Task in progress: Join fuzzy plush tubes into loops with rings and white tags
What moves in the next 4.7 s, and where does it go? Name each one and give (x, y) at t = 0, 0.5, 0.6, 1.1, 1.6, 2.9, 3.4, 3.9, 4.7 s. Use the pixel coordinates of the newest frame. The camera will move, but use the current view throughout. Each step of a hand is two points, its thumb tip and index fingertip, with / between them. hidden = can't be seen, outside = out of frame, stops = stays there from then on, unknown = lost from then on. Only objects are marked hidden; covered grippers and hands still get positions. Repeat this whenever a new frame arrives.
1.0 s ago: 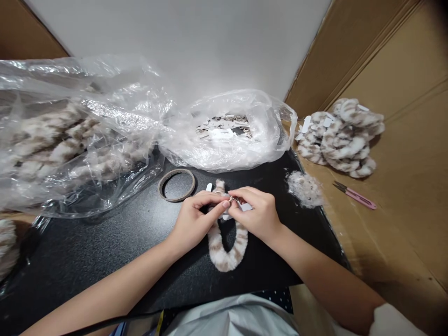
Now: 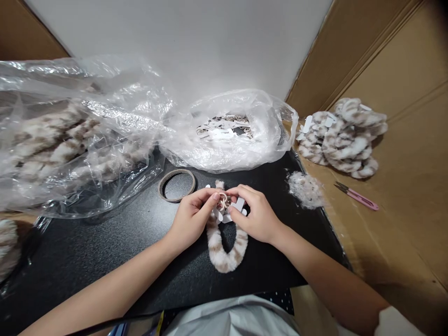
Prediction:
bunch of rings with white tags: (225, 205) (224, 205) (225, 206) (237, 207) (231, 211) stops
left hand: (222, 195)/(229, 196) (223, 196)/(228, 198) (224, 197)/(229, 199) (228, 208)/(233, 206) (227, 211)/(227, 211) (222, 206)/(222, 207) (221, 206)/(221, 209) (224, 209)/(224, 211) (226, 205)/(225, 206)
right hand: (231, 208)/(225, 202) (224, 209)/(230, 213) (226, 208)/(232, 211) (238, 210)/(247, 213) (234, 204)/(240, 213) (231, 209)/(236, 216) (232, 208)/(240, 214) stops

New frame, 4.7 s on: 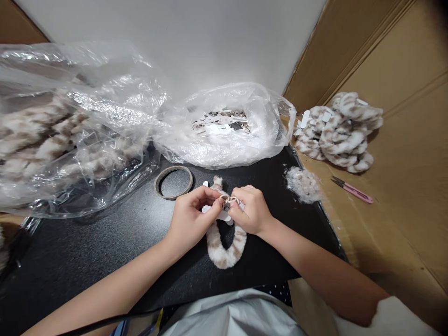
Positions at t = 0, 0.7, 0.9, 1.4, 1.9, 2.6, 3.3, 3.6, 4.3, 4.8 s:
bunch of rings with white tags: (227, 205) (227, 205) (227, 205) (226, 205) (230, 195) (241, 189) (232, 199) (236, 194) (244, 196) (245, 192)
small cluster of rings with white tags: hidden hidden hidden hidden (199, 178) (226, 185) (219, 181) (217, 179) (212, 139) (221, 125)
left hand: (225, 200)/(224, 202) (225, 202)/(224, 205) (226, 203)/(225, 204) (223, 202)/(223, 204) (207, 168)/(202, 170) (222, 188)/(226, 174) (231, 207)/(232, 193) (213, 193)/(217, 167) (201, 124)/(212, 125) (222, 108)/(223, 112)
right hand: (231, 202)/(240, 209) (232, 202)/(239, 207) (232, 202)/(236, 207) (231, 201)/(234, 206) (243, 186)/(245, 200) (255, 173)/(252, 186) (238, 195)/(235, 191) (248, 187)/(242, 186) (249, 187)/(243, 187) (251, 183)/(242, 184)

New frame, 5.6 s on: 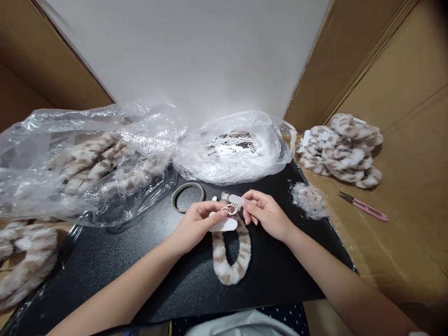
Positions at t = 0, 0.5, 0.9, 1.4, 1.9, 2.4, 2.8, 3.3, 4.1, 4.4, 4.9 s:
bunch of rings with white tags: (230, 213) (233, 219) (222, 209) (229, 210) (231, 217) (239, 208) (236, 211) (234, 221) (230, 227) (233, 220) (232, 220)
left hand: (229, 212)/(233, 214) (231, 223)/(230, 222) (218, 207)/(217, 213) (225, 214)/(230, 216) (224, 208)/(227, 208) (224, 206)/(227, 209) (226, 209)/(226, 212) (231, 220)/(230, 212) (231, 219)/(221, 222) (230, 221)/(223, 222) (231, 218)/(234, 214)
right hand: (239, 201)/(238, 206) (241, 207)/(239, 212) (241, 208)/(242, 209) (236, 218)/(231, 202) (237, 210)/(238, 206) (241, 215)/(248, 194) (243, 213)/(248, 197) (238, 225)/(238, 211) (234, 223)/(234, 214) (235, 222)/(235, 218) (233, 222)/(236, 219)

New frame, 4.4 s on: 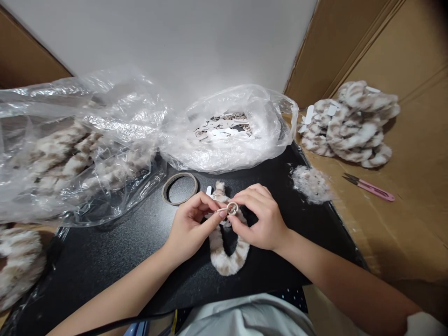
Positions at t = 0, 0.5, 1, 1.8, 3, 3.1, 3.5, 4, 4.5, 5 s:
left hand: (226, 214)/(218, 215) (227, 210)/(230, 206) (229, 214)/(237, 210) (231, 215)/(237, 212) (232, 213)/(234, 211) (230, 213)/(233, 212) (227, 215)/(230, 214) (223, 214)/(227, 211) (222, 215)/(225, 218) (224, 214)/(230, 215)
right hand: (232, 215)/(231, 210) (229, 214)/(232, 210) (236, 215)/(235, 216) (234, 218)/(236, 219) (238, 215)/(244, 219) (238, 215)/(244, 219) (236, 212)/(239, 217) (233, 208)/(235, 214) (234, 208)/(235, 216) (233, 204)/(237, 214)

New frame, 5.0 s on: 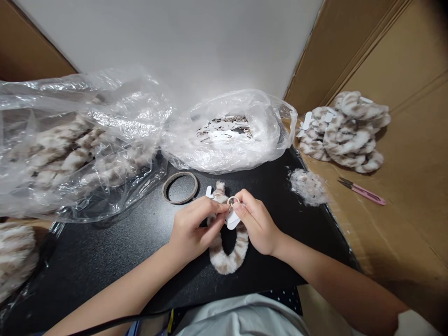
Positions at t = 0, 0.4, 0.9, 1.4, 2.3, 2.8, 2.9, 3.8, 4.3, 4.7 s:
bunch of rings with white tags: (232, 209) (234, 209) (219, 208) (218, 214) (221, 205) (226, 209) (225, 209) (223, 210) stops
single ring with white tag: hidden hidden (254, 181) (245, 127) hidden hidden hidden hidden hidden hidden
left hand: (224, 213)/(230, 213) (221, 210)/(224, 209) (220, 199)/(217, 203) (220, 199)/(219, 204) (224, 204)/(226, 196) (228, 212)/(226, 205) (228, 212)/(226, 206) (224, 206)/(220, 205) (227, 211)/(229, 206) (227, 208)/(225, 210)
right hand: (234, 203)/(237, 214) (236, 200)/(243, 210) (257, 177)/(256, 178) (248, 131)/(244, 129) (226, 207)/(228, 204) (230, 203)/(229, 204) (230, 201)/(230, 203) (224, 215)/(217, 204) (229, 211)/(227, 208) (229, 209)/(227, 209)

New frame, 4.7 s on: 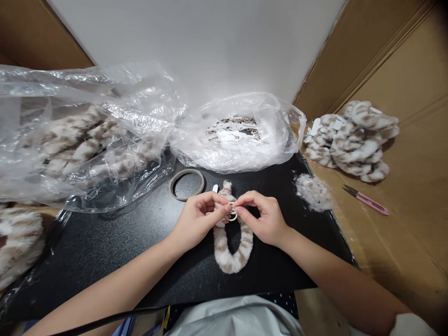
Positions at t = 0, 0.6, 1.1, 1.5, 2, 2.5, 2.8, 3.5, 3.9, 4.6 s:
bunch of rings with white tags: (231, 212) (234, 217) (236, 222) (237, 223) (239, 223) (240, 220) (239, 218) (241, 215) (241, 215) (237, 217)
left hand: (236, 207)/(232, 209) (234, 214)/(236, 214) (232, 217)/(236, 221) (234, 219)/(238, 221) (234, 220)/(238, 222) (235, 218)/(239, 219) (236, 219)/(241, 211) (237, 218)/(237, 210) (240, 215)/(234, 213) (240, 214)/(233, 211)
right hand: (237, 209)/(235, 208) (236, 215)/(236, 220) (237, 221)/(237, 224) (238, 223)/(240, 224) (240, 222)/(242, 224) (242, 221)/(243, 222) (240, 220)/(241, 221) (242, 220)/(244, 219) (243, 219)/(245, 218) (239, 219)/(242, 220)

